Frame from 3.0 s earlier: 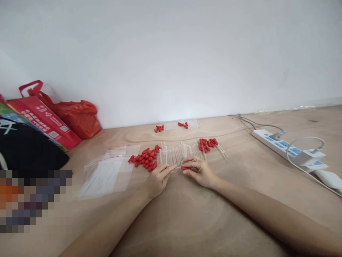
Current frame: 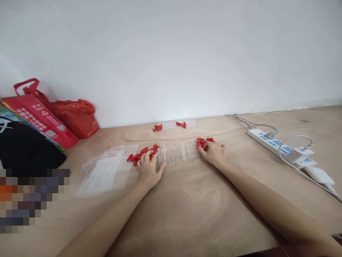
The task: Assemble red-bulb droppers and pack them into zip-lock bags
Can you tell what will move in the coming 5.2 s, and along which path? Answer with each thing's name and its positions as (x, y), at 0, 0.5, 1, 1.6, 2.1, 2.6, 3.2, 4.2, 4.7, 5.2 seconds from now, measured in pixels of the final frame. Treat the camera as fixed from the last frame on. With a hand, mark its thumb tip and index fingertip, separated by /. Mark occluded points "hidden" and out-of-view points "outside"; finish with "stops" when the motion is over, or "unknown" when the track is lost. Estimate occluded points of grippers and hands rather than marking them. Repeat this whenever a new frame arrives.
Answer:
red-bulb glass dropper: hidden hidden (212, 148) (214, 142) (226, 134) (214, 142) hidden hidden hidden hidden
red rubber bulb: hidden hidden hidden hidden hidden hidden (204, 147) (193, 156) (181, 166) (182, 170)
clear glass dropper tube: hidden hidden hidden hidden hidden hidden hidden (162, 152) (171, 168) (173, 171)
right hand: (201, 147)/(206, 151) (202, 150)/(204, 153) (214, 145)/(218, 150) (212, 141)/(214, 146) (227, 127)/(225, 133) (208, 137)/(214, 142) (201, 150)/(204, 150) (194, 158)/(194, 157) (183, 168)/(176, 165) (182, 174)/(176, 172)

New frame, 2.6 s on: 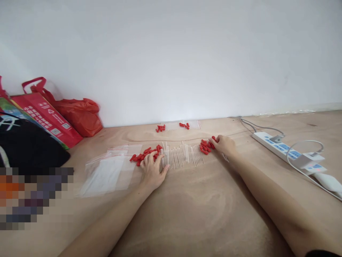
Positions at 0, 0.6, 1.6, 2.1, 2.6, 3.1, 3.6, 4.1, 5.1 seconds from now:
red rubber bulb: hidden (207, 149) (196, 157) (185, 167) (186, 172) (186, 176) (188, 168) (220, 132) hidden
clear glass dropper tube: hidden hidden (166, 153) (175, 169) (177, 173) (176, 176) (177, 173) (221, 146) hidden
left hand: (166, 165)/(163, 157) (165, 154)/(160, 153) (168, 149)/(168, 152) (173, 171)/(175, 171) (174, 175)/(178, 173) (175, 177)/(181, 177) (177, 176)/(181, 174) (176, 174)/(178, 164) (175, 174)/(176, 171)
right hand: (211, 139)/(217, 144) (205, 151)/(208, 152) (198, 160)/(198, 158) (187, 170)/(180, 167) (185, 176)/(180, 173) (185, 180)/(182, 179) (183, 176)/(181, 172) (216, 131)/(217, 128) (215, 147)/(215, 150)

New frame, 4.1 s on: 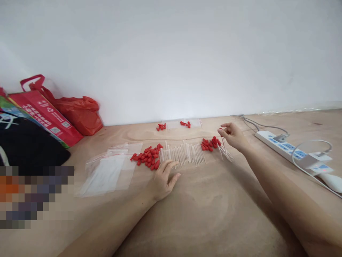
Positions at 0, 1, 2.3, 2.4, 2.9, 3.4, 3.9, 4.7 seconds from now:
red rubber bulb: hidden (214, 145) (192, 168) (192, 167) (187, 167) (188, 167) (189, 170) (189, 175)
clear glass dropper tube: hidden hidden (165, 139) (165, 143) (176, 168) (177, 168) (180, 170) (179, 175)
left hand: (177, 174)/(179, 163) (176, 173)/(177, 171) (165, 138)/(163, 140) (166, 141)/(165, 142) (173, 169)/(176, 168) (174, 170)/(178, 169) (175, 171)/(181, 170) (178, 176)/(185, 175)
right hand: (218, 130)/(219, 126) (217, 147)/(216, 149) (192, 169)/(195, 170) (192, 169)/(194, 170) (188, 169)/(182, 166) (189, 170)/(184, 169) (188, 173)/(185, 173) (187, 179)/(185, 178)

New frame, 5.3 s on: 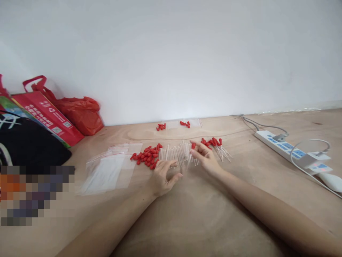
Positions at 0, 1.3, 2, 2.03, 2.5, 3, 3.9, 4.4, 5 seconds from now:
red-bulb glass dropper: hidden hidden (217, 156) (217, 156) (227, 176) (226, 180) (196, 148) stops
red-bulb glass dropper: hidden (267, 164) (267, 164) (267, 164) (267, 164) (290, 193) (204, 146) hidden hidden
red rubber bulb: hidden (213, 143) (237, 133) (236, 133) (257, 138) (272, 172) (225, 158) (200, 150) (189, 159)
clear glass dropper tube: hidden hidden hidden hidden hidden hidden hidden (166, 150) (170, 157)
left hand: (180, 174)/(178, 163) (174, 169)/(175, 168) (175, 169)/(175, 167) (175, 169)/(175, 167) (209, 187)/(211, 177) (218, 176)/(219, 178) (196, 147)/(193, 141) (170, 150)/(165, 151) (168, 159)/(171, 158)
right hand: (191, 151)/(190, 143) (210, 144)/(208, 143) (239, 135)/(235, 129) (237, 135)/(233, 129) (245, 143)/(252, 144) (262, 167)/(275, 171) (206, 152)/(201, 150) (197, 151)/(196, 150) (188, 162)/(189, 159)

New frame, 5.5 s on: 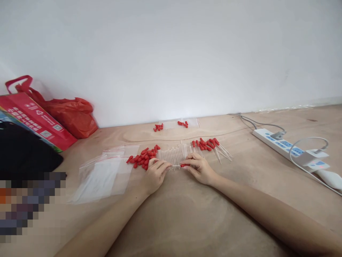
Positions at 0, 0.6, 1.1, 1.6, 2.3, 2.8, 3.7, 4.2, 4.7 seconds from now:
red rubber bulb: (184, 165) (185, 166) (185, 170) (184, 171) (200, 136) (206, 139) hidden hidden hidden
clear glass dropper tube: (173, 166) (174, 167) (175, 170) (174, 171) (201, 150) hidden hidden hidden hidden
red rubber bulb: hidden hidden hidden hidden hidden hidden (203, 139) (193, 154) (191, 157)
left hand: (168, 167)/(173, 167) (169, 168)/(174, 167) (168, 170)/(176, 170) (171, 172)/(179, 171) (164, 163)/(163, 160) (162, 161)/(157, 158) (160, 153)/(157, 153) (161, 153)/(157, 155) (165, 150)/(164, 152)
right hand: (185, 167)/(180, 165) (184, 169)/(179, 167) (183, 174)/(180, 172) (182, 175)/(179, 174) (198, 138)/(198, 133) (202, 136)/(206, 137) (202, 139)/(204, 141) (193, 156)/(195, 157) (193, 160)/(191, 157)

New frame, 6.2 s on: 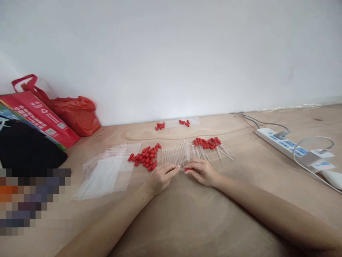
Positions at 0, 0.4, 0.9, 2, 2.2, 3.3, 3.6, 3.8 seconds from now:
red rubber bulb: (188, 169) (188, 171) (196, 151) hidden hidden hidden hidden hidden
clear glass dropper tube: (179, 170) (178, 171) (180, 154) hidden hidden hidden hidden hidden
red rubber bulb: hidden hidden hidden (211, 142) (210, 142) (197, 145) (193, 156) (191, 159)
clear glass dropper tube: hidden hidden hidden hidden hidden (169, 159) (174, 163) (174, 163)
left hand: (173, 172)/(181, 170) (178, 174)/(184, 171) (174, 165)/(174, 156) (162, 158)/(158, 155) (160, 156)/(157, 155) (169, 159)/(171, 159) (166, 166)/(174, 163) (165, 166)/(174, 162)
right hand: (187, 172)/(184, 171) (186, 175)/(183, 173) (191, 154)/(190, 150) (207, 143)/(206, 142) (208, 142)/(205, 142) (201, 145)/(199, 145) (189, 162)/(196, 161) (189, 163)/(188, 156)

